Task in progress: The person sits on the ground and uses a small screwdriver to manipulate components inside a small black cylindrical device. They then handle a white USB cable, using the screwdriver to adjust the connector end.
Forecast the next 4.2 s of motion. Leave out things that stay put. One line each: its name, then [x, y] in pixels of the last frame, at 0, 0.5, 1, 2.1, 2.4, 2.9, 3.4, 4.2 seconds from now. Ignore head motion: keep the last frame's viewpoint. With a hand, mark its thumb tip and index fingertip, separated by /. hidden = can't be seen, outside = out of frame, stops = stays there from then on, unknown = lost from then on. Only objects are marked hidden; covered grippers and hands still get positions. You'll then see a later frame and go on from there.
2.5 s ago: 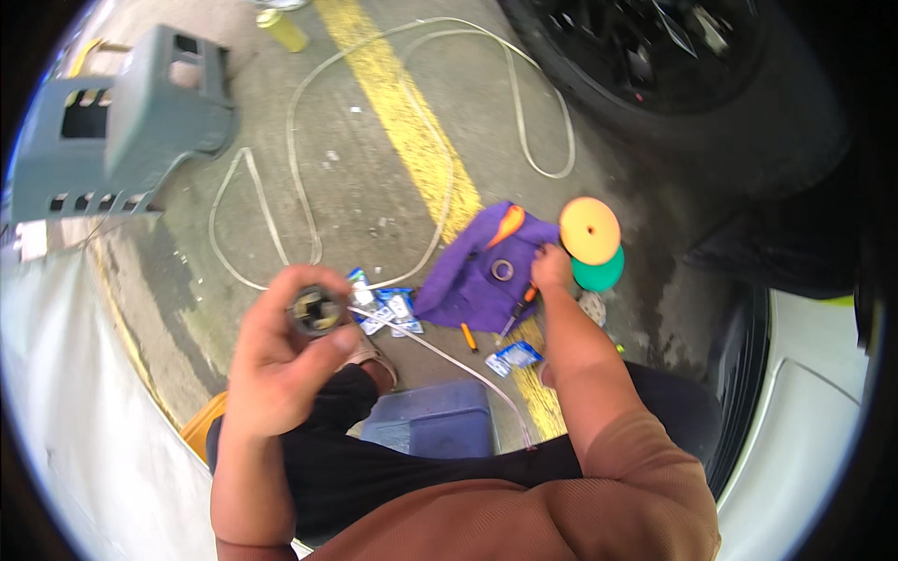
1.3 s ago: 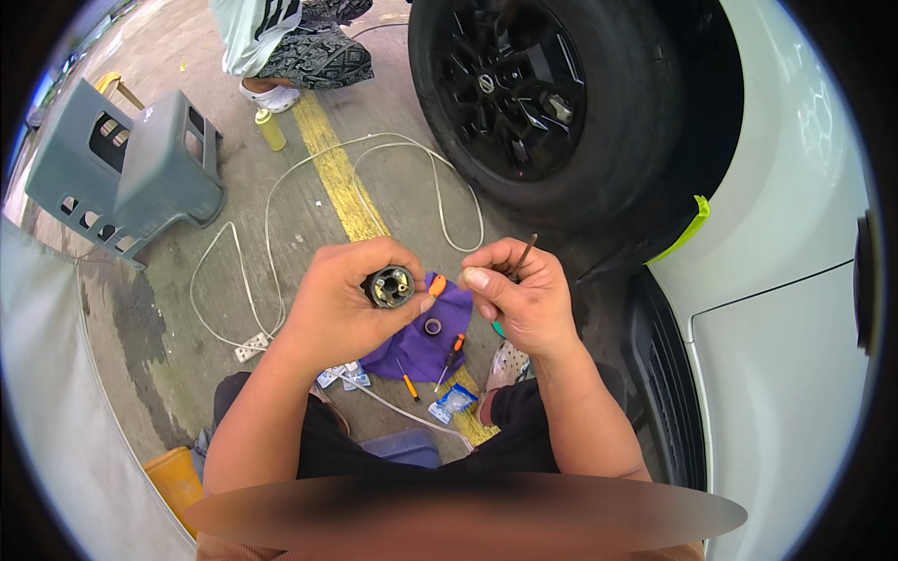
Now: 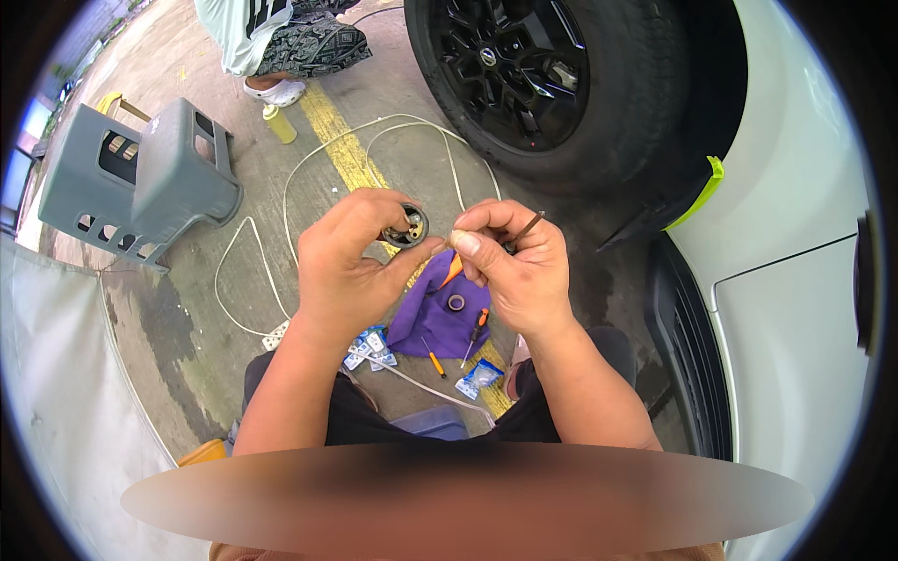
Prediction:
round black electrical plug: [407, 226] [415, 227] [419, 233] [427, 243] [432, 240] [435, 236] [424, 234] [427, 236]
black-handled screwdriver: [515, 240] [515, 253] [487, 264] [501, 252] [502, 246] [487, 250] [484, 254] [490, 263]
left hand: [432, 242]/[403, 228] [424, 241]/[411, 230] [411, 246]/[410, 238] [417, 259]/[411, 262] [421, 255]/[416, 258] [419, 251]/[418, 249] [410, 251]/[409, 246] [411, 255]/[410, 251]
right hand: [457, 237]/[456, 226] [448, 252]/[451, 236] [429, 256]/[430, 243] [434, 274]/[445, 264] [434, 271]/[445, 261] [430, 257]/[439, 263] [427, 258]/[434, 260] [436, 262]/[440, 266]

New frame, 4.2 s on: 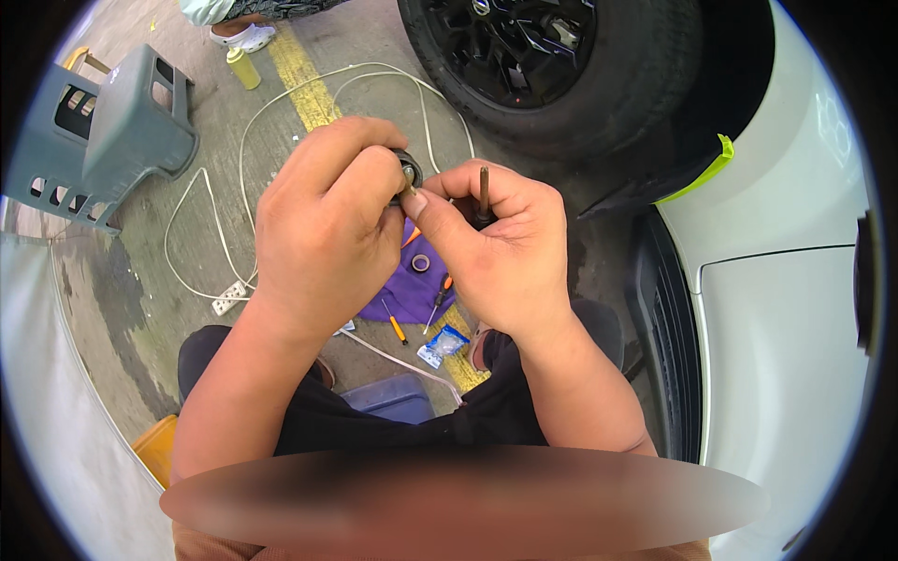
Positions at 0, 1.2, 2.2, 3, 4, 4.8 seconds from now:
round black electrical plug: [406, 171] [370, 203] [329, 219] [351, 204] [354, 203] [362, 201]
black-handled screwdriver: [483, 212] [488, 230] [567, 143] [422, 155] [454, 146] [379, 230]
left hand: [382, 196]/[384, 188] [380, 228]/[360, 213] [350, 229]/[307, 230] [375, 228]/[335, 216] [364, 227]/[336, 213] [358, 230]/[347, 218]
right hand: [414, 207]/[419, 212] [458, 227]/[461, 167] [606, 146]/[626, 94] [466, 207]/outside [505, 123]/[543, 9] [393, 288]/[379, 134]

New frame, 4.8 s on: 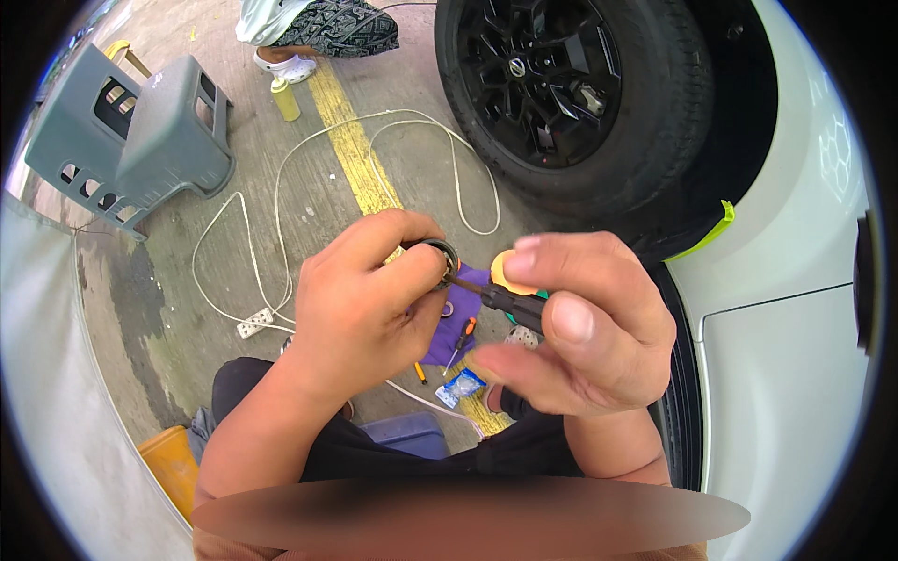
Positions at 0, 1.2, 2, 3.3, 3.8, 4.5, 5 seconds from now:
round black electrical plug: [439, 261] [451, 268] [443, 264] [407, 296] [401, 299] [383, 293] [388, 294]
black-handled screwdriver: [514, 303] [517, 286] [520, 302] [497, 309] [491, 308] [482, 300] [480, 305]
left hand: [431, 284]/[430, 275] [440, 290]/[446, 268] [435, 284]/[439, 259] [439, 282]/[419, 284] [430, 295]/[417, 283] [418, 281]/[395, 280] [410, 292]/[400, 282]
right hand: [493, 336]/[564, 275] [511, 314]/[537, 268] [516, 343]/[526, 323] [509, 331]/[517, 300] [511, 321]/[495, 282] [484, 324]/[495, 292] [472, 325]/[494, 305]

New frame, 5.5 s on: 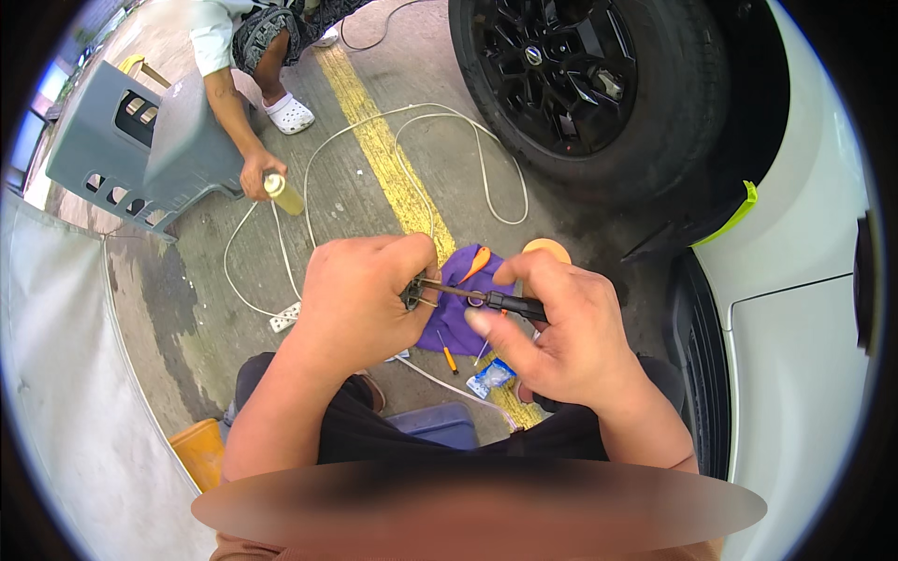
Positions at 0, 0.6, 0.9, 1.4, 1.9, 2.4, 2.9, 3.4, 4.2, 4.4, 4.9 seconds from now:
round black electrical plug: [413, 292] [414, 294] [411, 292] [410, 292] [410, 291] [414, 289] [413, 290] [410, 286] [390, 330] [402, 326] [422, 322]
black-handled screwdriver: [500, 302] [481, 298] [485, 300] [483, 302] [468, 301] [482, 299] [474, 298] [488, 296] [432, 347] [459, 339] [473, 334]
left hand: [427, 289]/[417, 276] [427, 290]/[418, 278] [424, 292]/[414, 278] [426, 296]/[415, 281] [421, 292]/[411, 278] [423, 294]/[414, 276] [436, 297]/[412, 286] [427, 295]/[406, 283] [391, 355]/[380, 337] [401, 340]/[392, 325] [424, 337]/[416, 319]
right hand: [492, 313]/[517, 310] [489, 317]/[509, 305] [489, 304]/[508, 303] [484, 312]/[505, 308] [481, 320]/[510, 313] [484, 317]/[500, 300] [477, 316]/[506, 310] [498, 305]/[506, 300] [445, 358]/[464, 349] [449, 350]/[468, 341] [467, 346]/[486, 345]

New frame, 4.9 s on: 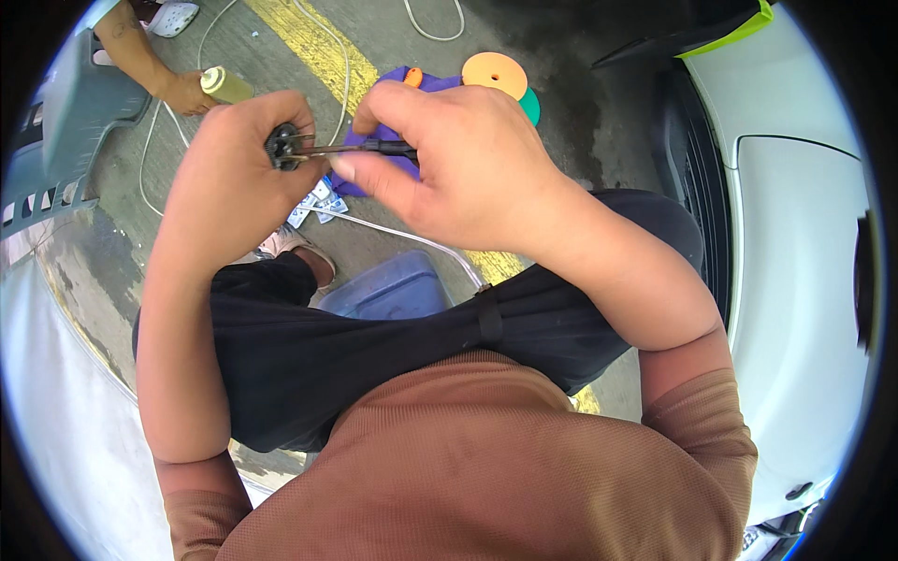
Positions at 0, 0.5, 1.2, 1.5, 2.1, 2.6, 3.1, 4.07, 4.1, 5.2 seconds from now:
round black electrical plug: [285, 146] [303, 143] [308, 181] [368, 157] stops
black-handled screwdriver: [376, 146] [360, 140] hidden hidden hidden [430, 136] [498, 55] [405, 150] [404, 154] [427, 58]
white extension cord: [400, 234] [400, 234] [400, 234] [400, 234] [372, 196] [352, 196] [213, 131] [273, 178] stops
left hand: [311, 171]/[292, 149] [316, 160]/[308, 138] [329, 201]/[313, 180] [373, 183]/[371, 140] [379, 243]/[393, 222] [362, 194]/[377, 197] [208, 116]/[230, 148] [271, 148]/[297, 190] [270, 149]/[298, 192] [244, 150]/[300, 179]
right hand: [371, 167]/[400, 159] [373, 160]/[395, 146] [670, 13]/[659, 35] [663, 8]/[642, 14] [460, 105]/[435, 105] [369, 171]/[381, 175] [375, 79]/[368, 57] [336, 141]/[304, 117] [338, 139]/[306, 116] [300, 72]/[306, 153]

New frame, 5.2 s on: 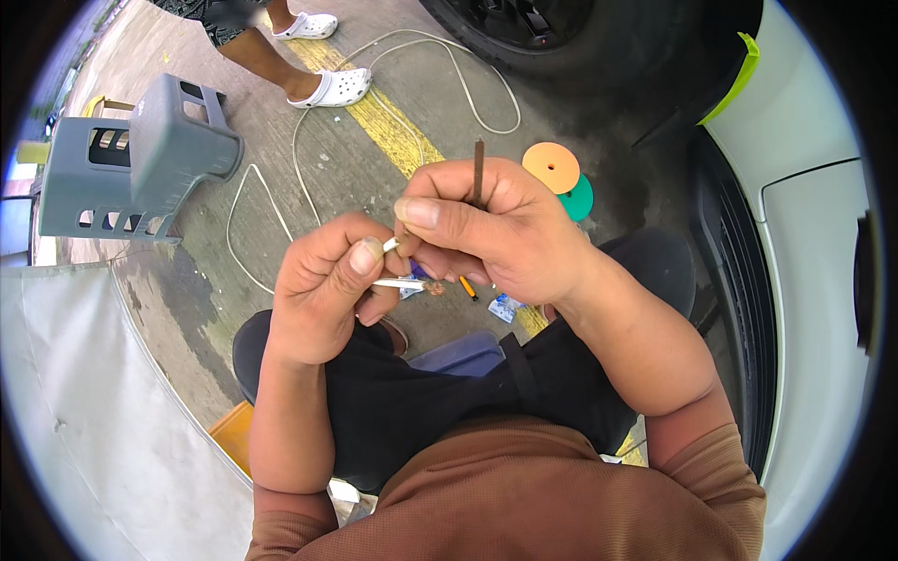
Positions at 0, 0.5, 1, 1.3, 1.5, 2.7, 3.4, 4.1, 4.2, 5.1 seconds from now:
black-handled screwdriver: [477, 194] [500, 190] [494, 168] [550, 110] hidden hidden hidden hidden hidden hidden
white extension cord: [387, 262] [381, 250] [391, 228] [249, 222] [313, 228] [340, 242] [380, 250] [399, 242] [394, 247] [390, 245]
orange utility knife: [477, 178] [477, 178] [477, 178] [477, 178] [477, 178] [475, 182] [497, 265] [456, 219] [452, 223] [431, 208]
left hand: [365, 242]/[398, 264] [359, 230]/[384, 267] [366, 219]/[398, 229] [235, 218]/[274, 198] [296, 227]/[324, 223] [326, 231]/[346, 231] [377, 221]/[399, 224] [400, 196]/[420, 198] [395, 198]/[417, 200] [398, 209]/[406, 189]
right hand: [404, 202]/[405, 250] [412, 210]/[396, 203] [410, 173]/[413, 183] [539, 136]/[529, 121] [507, 220]/[506, 218] [479, 203]/[480, 197] [502, 216]/[427, 181] [480, 203]/[419, 162] [475, 206]/[418, 162] [457, 224]/[415, 177]

